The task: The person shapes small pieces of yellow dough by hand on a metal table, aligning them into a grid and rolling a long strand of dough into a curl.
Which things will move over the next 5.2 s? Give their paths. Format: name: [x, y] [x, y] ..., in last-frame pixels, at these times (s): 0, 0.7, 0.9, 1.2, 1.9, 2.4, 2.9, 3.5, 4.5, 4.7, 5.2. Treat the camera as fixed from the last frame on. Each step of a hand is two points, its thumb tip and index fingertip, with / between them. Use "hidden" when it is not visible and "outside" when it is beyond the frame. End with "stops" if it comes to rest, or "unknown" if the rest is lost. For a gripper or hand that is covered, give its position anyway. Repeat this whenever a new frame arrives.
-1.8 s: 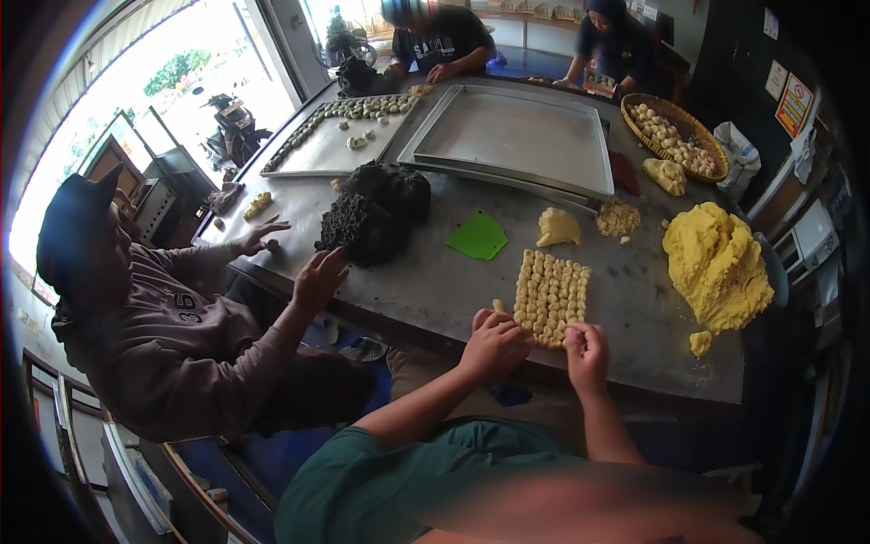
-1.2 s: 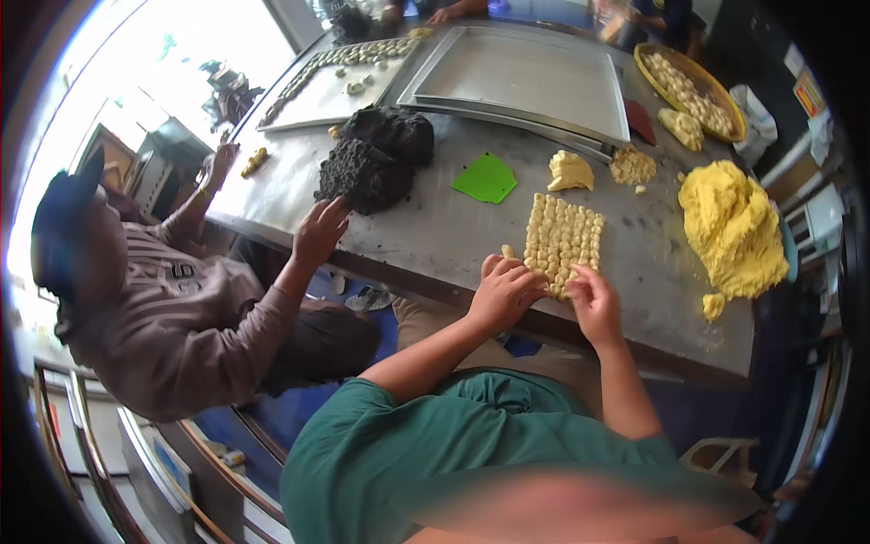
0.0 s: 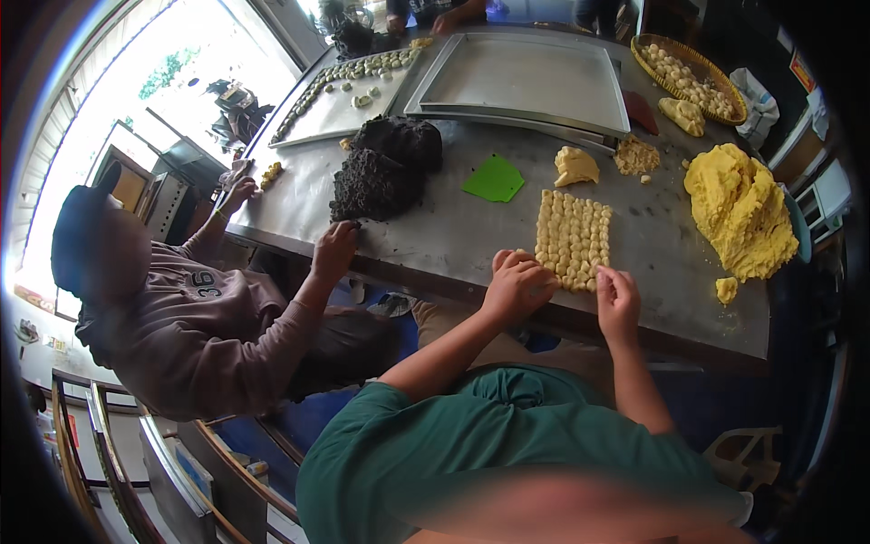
right hand: [601, 279]/[600, 269] [601, 293]/[606, 278] [602, 286]/[606, 278] [569, 284]/[579, 274] [562, 278]/[564, 270] [559, 300]/[565, 279] [560, 288]/[561, 275] [563, 286]/[567, 275] [603, 293]/[609, 278] [568, 293]/[577, 279] [554, 285]/[556, 271]

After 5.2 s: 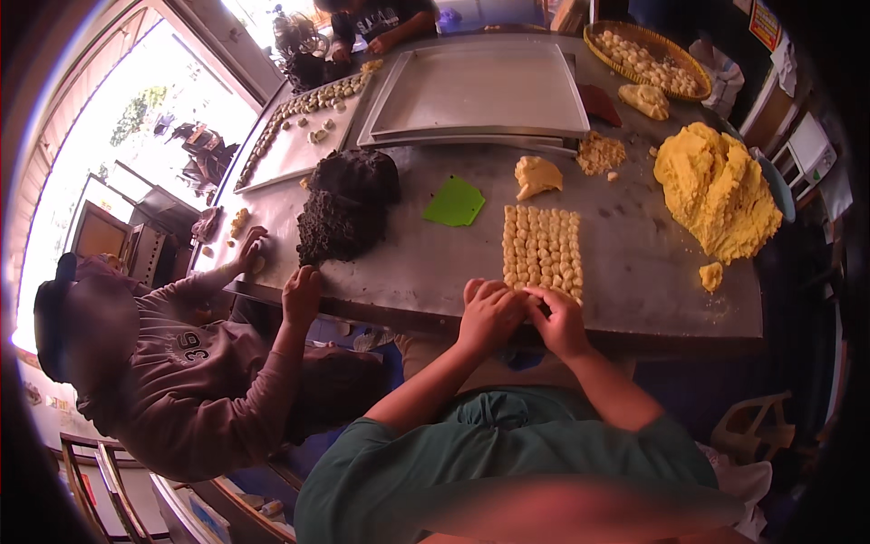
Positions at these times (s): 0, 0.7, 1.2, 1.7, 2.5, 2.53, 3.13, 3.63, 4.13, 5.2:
small yellow dough piece: hidden hidden hidden [540, 300] [569, 256] [570, 254] [588, 226] stops
small yellow dough piece: hidden hidden hidden hidden hidden hidden hidden [555, 273] hidden [586, 234]
left hand: [524, 314]/[524, 299] [529, 305]/[527, 295] [530, 309]/[528, 290] [527, 311]/[527, 297] [532, 300]/[529, 292] [535, 299]/[532, 291] [532, 306]/[530, 294] [528, 307]/[525, 302] [518, 308]/[518, 304] [527, 312]/[522, 305]
right hand: [529, 304]/[529, 289] [596, 226]/[595, 212] [558, 279]/[564, 262] [533, 307]/[533, 291] [595, 222]/[593, 210] [597, 223]/[595, 210] [537, 297]/[538, 287] [556, 279]/[555, 267] [583, 243]/[584, 236] [546, 287]/[545, 278]

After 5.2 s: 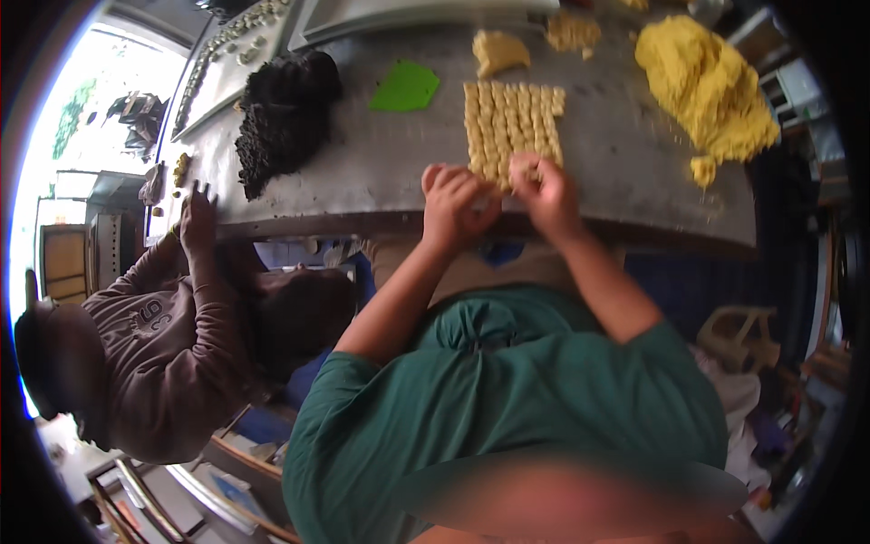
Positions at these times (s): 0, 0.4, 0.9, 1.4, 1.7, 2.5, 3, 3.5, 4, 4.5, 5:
left hand: [496, 199]/[488, 191] [490, 170]/[481, 162] outside [290, 71]/[258, 22] [280, 120]/[244, 71] [259, 187]/[225, 153] [225, 208]/[190, 182] [398, 182]/[383, 174] [405, 188]/[388, 180] [408, 183]/[392, 175] [411, 179]/[397, 172]
right hand: [514, 169]/[512, 160] [558, 119]/[559, 108] [649, 88]/[639, 78] [588, 101]/[588, 95] [582, 103]/[581, 95] [588, 105]/[586, 93] [735, 163]/[727, 121] [594, 50]/[597, 39] [583, 44]/[580, 30] [564, 44]/[561, 33] [576, 38]/[572, 29]

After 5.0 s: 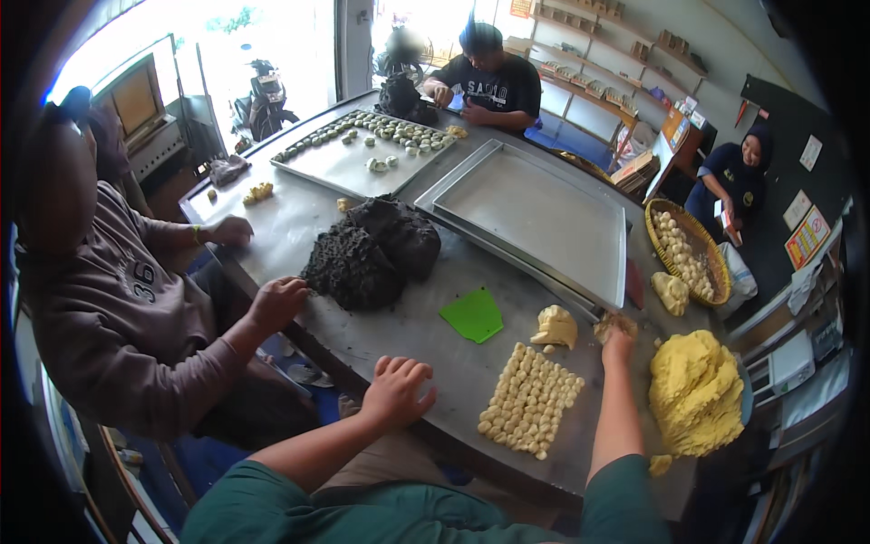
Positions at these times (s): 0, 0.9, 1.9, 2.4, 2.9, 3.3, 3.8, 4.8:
left hand: [434, 390]/[427, 378] [429, 387]/[423, 374] [417, 390]/[411, 379] [421, 383]/[416, 373] [419, 382]/[414, 373] [420, 381]/[416, 372] [422, 379]/[418, 371] [434, 372]/[432, 357]
right hand: [612, 330]/[613, 321] [615, 327]/[616, 321] [599, 359]/[603, 350] [589, 352]/[592, 345] [583, 355]/[584, 347] [604, 346]/[605, 332] [594, 367]/[601, 352] [609, 401]/[611, 392]

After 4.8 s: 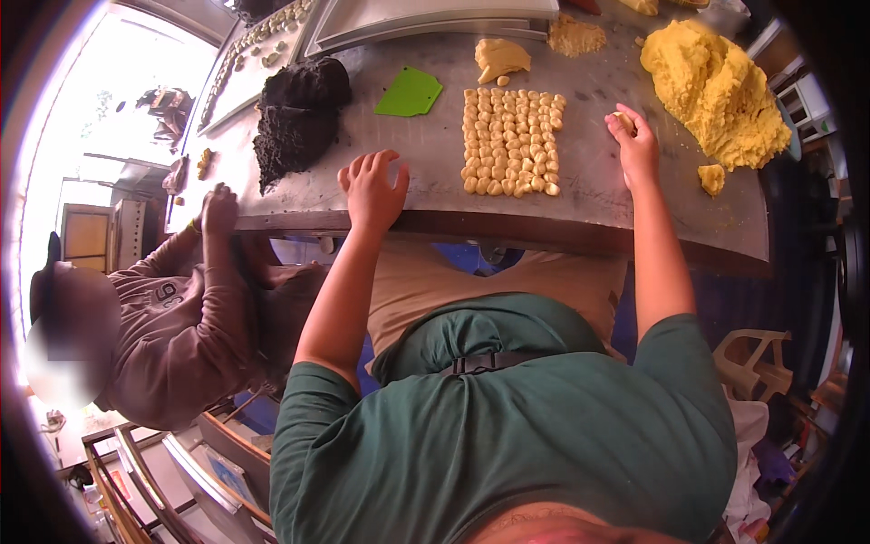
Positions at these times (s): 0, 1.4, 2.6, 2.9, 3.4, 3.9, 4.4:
left hand: [405, 167]/[395, 155] [453, 77]/[451, 72] [478, 85]/[472, 69] [451, 60]/[451, 54] [452, 63]/[454, 59] [445, 63]/[447, 57] [455, 73]/[459, 65]
right hand: [615, 113]/[615, 105] [521, 109]/[522, 113] [501, 95]/[510, 89] [484, 95]/[489, 88] [486, 101]/[490, 92] [484, 113]/[487, 106] [485, 123]/[486, 118]

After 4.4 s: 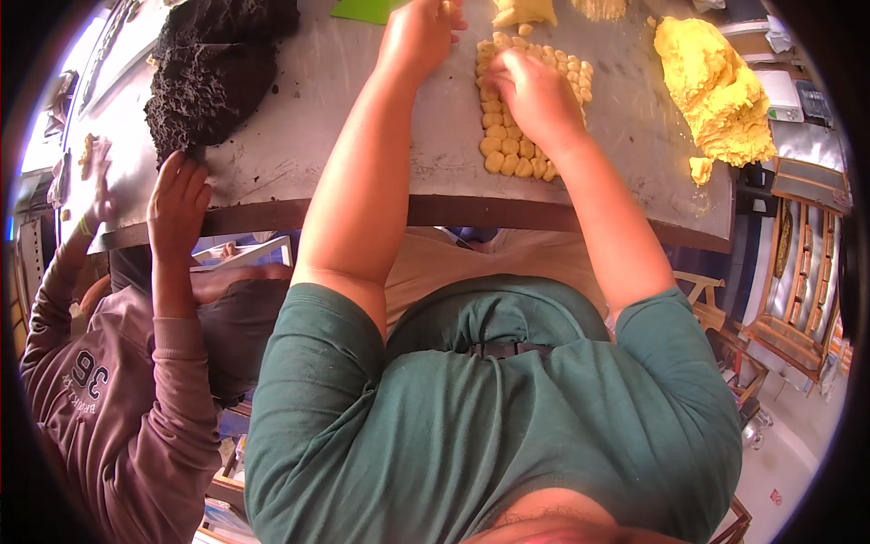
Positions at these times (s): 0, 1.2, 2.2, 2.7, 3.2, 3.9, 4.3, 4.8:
left hand: [461, 5]/outside [490, 26]/[489, 13] [464, 2]/outside [454, 0]/outside [422, 9]/outside [468, 35]/[461, 29] [487, 61]/[476, 49] [479, 6]/outside
right hand: [495, 75]/[495, 69] [507, 109]/[510, 89] [514, 135]/[512, 127] [509, 154]/[509, 149] [515, 167]/[519, 158] [520, 148]/[520, 137] [526, 138]/[530, 123] [528, 120]/[531, 107]

